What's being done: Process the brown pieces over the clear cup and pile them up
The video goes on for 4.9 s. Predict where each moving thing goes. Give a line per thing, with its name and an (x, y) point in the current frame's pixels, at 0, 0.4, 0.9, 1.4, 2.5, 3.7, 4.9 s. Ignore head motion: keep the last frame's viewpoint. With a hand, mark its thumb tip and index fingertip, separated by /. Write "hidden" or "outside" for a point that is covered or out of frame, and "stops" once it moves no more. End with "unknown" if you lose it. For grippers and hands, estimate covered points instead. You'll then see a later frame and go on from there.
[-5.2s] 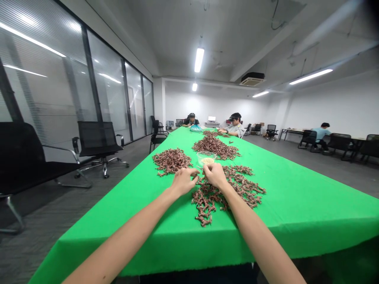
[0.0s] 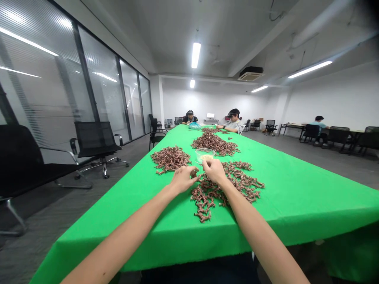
small knobbly brown piece: (194, 174) (194, 174) (192, 169) (193, 163) stops
left hand: (200, 178)/(199, 173) (200, 178)/(200, 173) (202, 173)/(198, 168) (201, 168)/(196, 161) (202, 170)/(196, 161) (201, 168)/(195, 162) (201, 166)/(195, 162)

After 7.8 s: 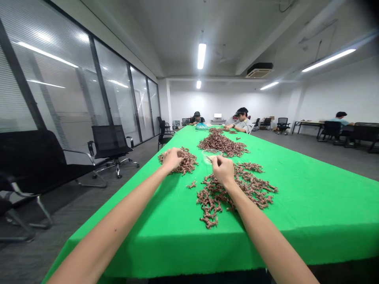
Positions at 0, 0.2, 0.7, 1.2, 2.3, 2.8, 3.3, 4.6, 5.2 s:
small metal tool with dark handle: (210, 159) (209, 161) (211, 161) (212, 161) (210, 161) (211, 162) (210, 163) (221, 163) (220, 161)
small knobbly brown piece: hidden hidden hidden (208, 184) (199, 163) (200, 161) (200, 163) (206, 181) (204, 181)
left hand: (184, 159)/(185, 155) (178, 157)/(173, 149) (204, 171)/(200, 170) (211, 189)/(207, 185) (203, 162)/(202, 163) (201, 160)/(201, 162) (201, 161)/(202, 161) (209, 186)/(207, 183) (208, 186)/(206, 183)
right hand: (215, 158)/(216, 167) (213, 160)/(214, 168) (214, 159)/(214, 169) (216, 158)/(216, 168) (207, 160)/(211, 169) (203, 163)/(207, 167) (201, 168)/(206, 168) (217, 163)/(219, 170) (216, 163)/(218, 168)

